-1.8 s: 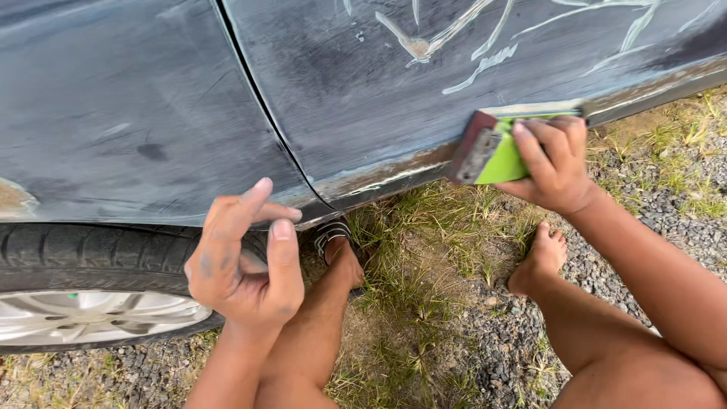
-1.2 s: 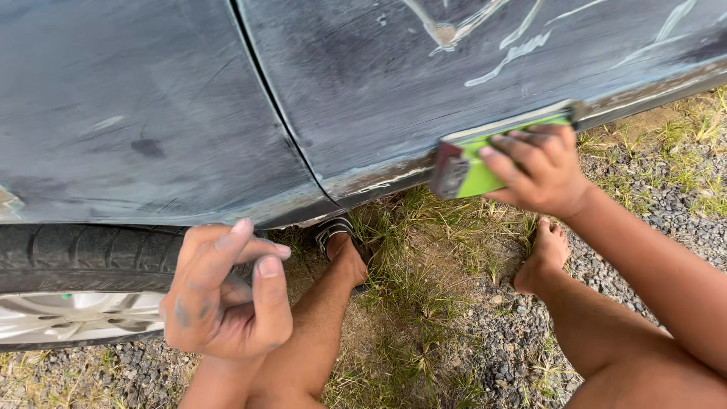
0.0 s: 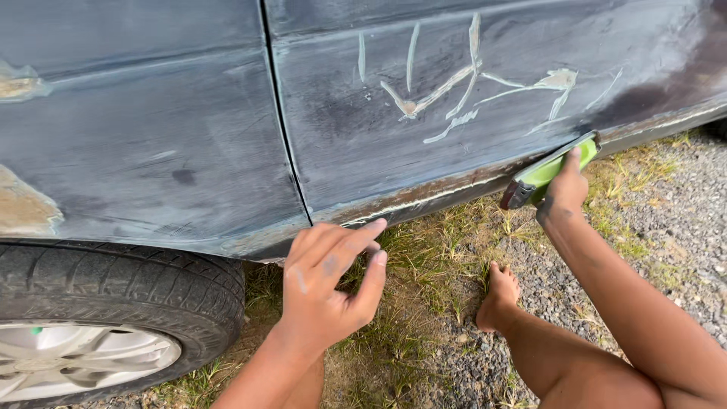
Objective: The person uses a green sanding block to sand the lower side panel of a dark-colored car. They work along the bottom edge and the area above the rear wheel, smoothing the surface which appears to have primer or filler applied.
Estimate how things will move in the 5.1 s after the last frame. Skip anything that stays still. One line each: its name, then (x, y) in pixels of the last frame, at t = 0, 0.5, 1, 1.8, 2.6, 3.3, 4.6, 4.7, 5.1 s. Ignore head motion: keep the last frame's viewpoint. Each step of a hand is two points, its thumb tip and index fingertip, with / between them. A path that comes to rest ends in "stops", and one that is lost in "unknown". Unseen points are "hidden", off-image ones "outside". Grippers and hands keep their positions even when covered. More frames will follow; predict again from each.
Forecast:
green sanding block: (551, 169) (451, 189) (277, 227) (290, 230) (371, 212) (350, 219) (317, 239) (320, 237) (469, 176)
left hand: (380, 250)/(383, 227) (430, 242)/(447, 217) (298, 245)/(331, 228) (314, 247)/(332, 237) (391, 217)/(417, 211) (378, 231)/(398, 220) (331, 255)/(351, 240) (338, 254)/(356, 238) (473, 183)/(517, 177)
right hand: (578, 150)/(556, 165) (458, 169)/(490, 198) (374, 261)/(345, 257) (581, 209)/(549, 200) (622, 220)/(583, 213) (622, 227)/(585, 221) (655, 236)/(618, 228) (637, 234)/(601, 226) (642, 250)/(631, 238)

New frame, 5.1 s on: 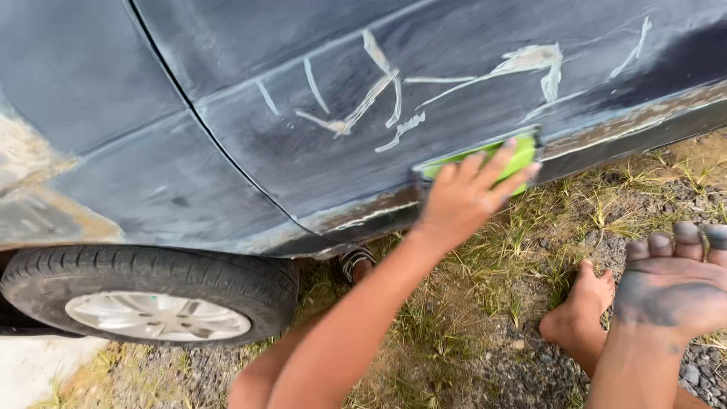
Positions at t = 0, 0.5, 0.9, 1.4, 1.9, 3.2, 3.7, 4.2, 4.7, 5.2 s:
green sanding block: (479, 165) (401, 191) (284, 237) (427, 180) (438, 176) (316, 217) (310, 222) (521, 141) (446, 247) (458, 250)
left hand: (491, 172)/(534, 163) (440, 195)/(457, 193) (318, 245)/(320, 238) (440, 185)/(473, 184) (468, 177)/(492, 175) (355, 227)/(361, 217) (341, 222)/(355, 219) (562, 151)/(579, 145) (456, 250)/(438, 182) (482, 288)/(407, 189)
right hand: (725, 253)/(711, 235) (709, 244)/(657, 231) (697, 240)/(659, 222) (698, 248)/(682, 231) (687, 240)/(646, 226) (686, 235)/(638, 221) (671, 241)/(662, 226) (655, 228)/(603, 217) (543, 226)/(504, 212) (614, 230)/(581, 214)

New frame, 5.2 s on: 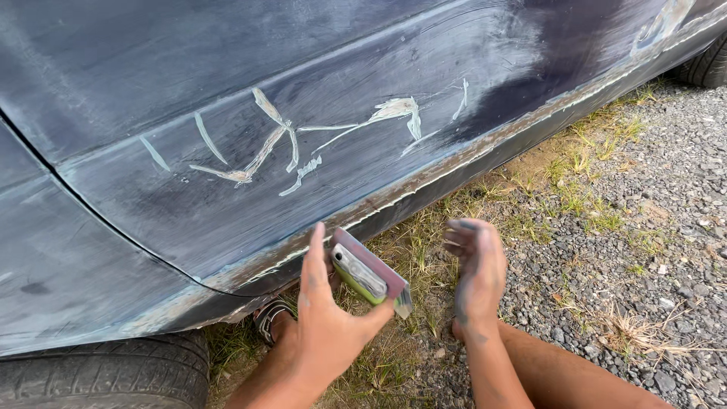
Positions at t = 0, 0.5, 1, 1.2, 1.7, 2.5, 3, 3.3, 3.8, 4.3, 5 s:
green sanding block: (368, 273) (413, 211) (354, 123) (392, 113) (389, 126) (411, 125) (380, 139) (517, 95) (389, 227) (395, 231) (411, 205)
left hand: (395, 302)/(313, 226) (441, 227)/(377, 141) (343, 246)/(306, 198) (351, 272)/(335, 234) (310, 266)/(308, 249) (347, 250)/(348, 237) (335, 256)/(335, 242) (295, 257)/(296, 242) (249, 318)/(252, 298) (246, 360)/(252, 336) (227, 324)/(231, 311)
right hand: (479, 231)/(455, 224) (381, 263)/(420, 273) (338, 157)/(378, 126) (370, 146)/(401, 113) (371, 161)/(407, 130) (387, 147)/(442, 119) (356, 165)/(407, 133) (509, 90)/(554, 84) (402, 221)/(418, 223) (399, 224)/(432, 223) (404, 209)/(438, 209)

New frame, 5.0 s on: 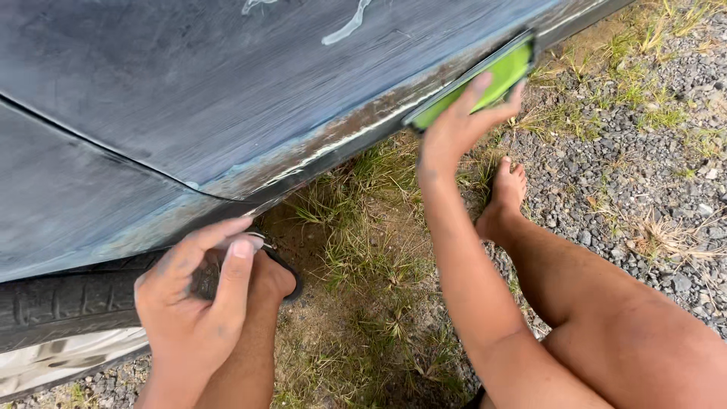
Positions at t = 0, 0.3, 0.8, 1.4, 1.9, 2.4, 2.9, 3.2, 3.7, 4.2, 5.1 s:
green sanding block: (477, 84) (459, 94) (509, 71) (466, 90) (372, 138) (398, 125) (382, 134) (481, 72) (528, 78) (515, 109) (487, 116)
left hand: (249, 244)/(251, 226) (235, 297)/(233, 263) (251, 244)/(249, 216) (334, 206)/(323, 173) (332, 254)/(300, 181) (313, 249)/(320, 202) (328, 236)/(332, 202) (337, 241)/(344, 213) (339, 239)/(339, 212) (370, 224)/(350, 206) (383, 226)/(373, 200)
right hand: (473, 89)/(510, 92) (474, 88)/(505, 90) (523, 60)/(557, 61) (448, 96)/(497, 85) (345, 152)/(397, 139) (366, 140)/(417, 126) (348, 149)/(407, 132) (490, 69)/(523, 73) (553, 70)/(565, 78) (537, 94)/(560, 97) (509, 105)/(527, 107)

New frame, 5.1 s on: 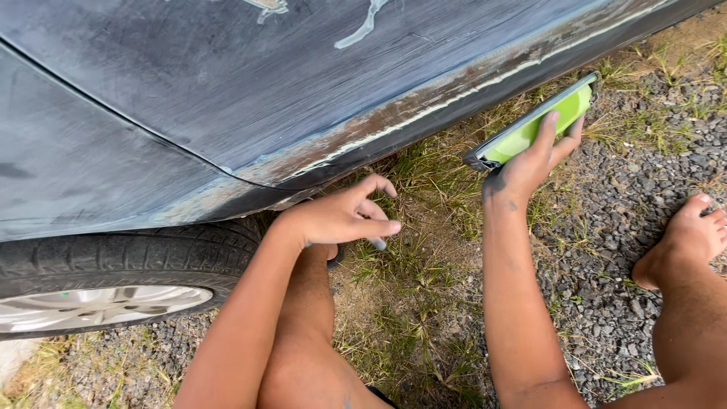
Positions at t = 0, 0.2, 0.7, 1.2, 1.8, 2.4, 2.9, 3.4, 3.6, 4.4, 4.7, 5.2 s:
green sanding block: (534, 123) (528, 133) (388, 157) (333, 174) (360, 167) (411, 146) (373, 166) (313, 191) (512, 102) (496, 108) (478, 109) (445, 136)
left hand: (400, 229)/(398, 202) (402, 264)/(396, 241) (376, 345)/(377, 317) (352, 244)/(350, 240) (355, 220)/(357, 232) (325, 221)/(329, 230) (395, 286)/(374, 267) (282, 219)/(286, 249) (263, 230)/(265, 266) (297, 221)/(303, 255) (300, 223)/(304, 255) (298, 218)/(316, 247)
right hand: (558, 112)/(582, 114) (550, 123)/(573, 123) (370, 171)/(396, 166) (332, 189)/(366, 170) (352, 188)/(357, 178) (381, 160)/(431, 148) (348, 190)/(388, 177) (308, 213)/(308, 202) (488, 118)/(538, 115) (486, 113)/(539, 110) (448, 128)/(506, 122) (423, 146)/(475, 150)

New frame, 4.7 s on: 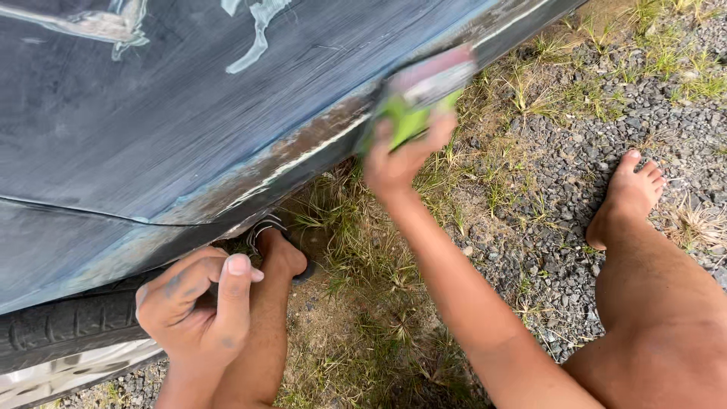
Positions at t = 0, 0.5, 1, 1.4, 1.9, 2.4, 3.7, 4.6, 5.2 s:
green sanding block: (415, 100) (386, 132) (353, 151) (336, 158) (333, 153) (360, 145) (419, 111) (399, 191) (387, 210)
left hand: (237, 252)/(249, 285) (234, 248)/(262, 273) (242, 256)/(270, 264) (223, 257)/(250, 263) (242, 247)/(263, 254) (285, 243)/(296, 250) (277, 260)/(288, 259) (329, 238)/(322, 201) (325, 244)/(311, 210)
right hand: (389, 123)/(445, 110) (367, 144)/(418, 143) (342, 165)/(389, 144) (319, 179)/(369, 161) (301, 185)/(357, 156) (337, 166)/(384, 156) (440, 101)/(459, 102) (409, 178)/(421, 176) (392, 200)/(407, 193)

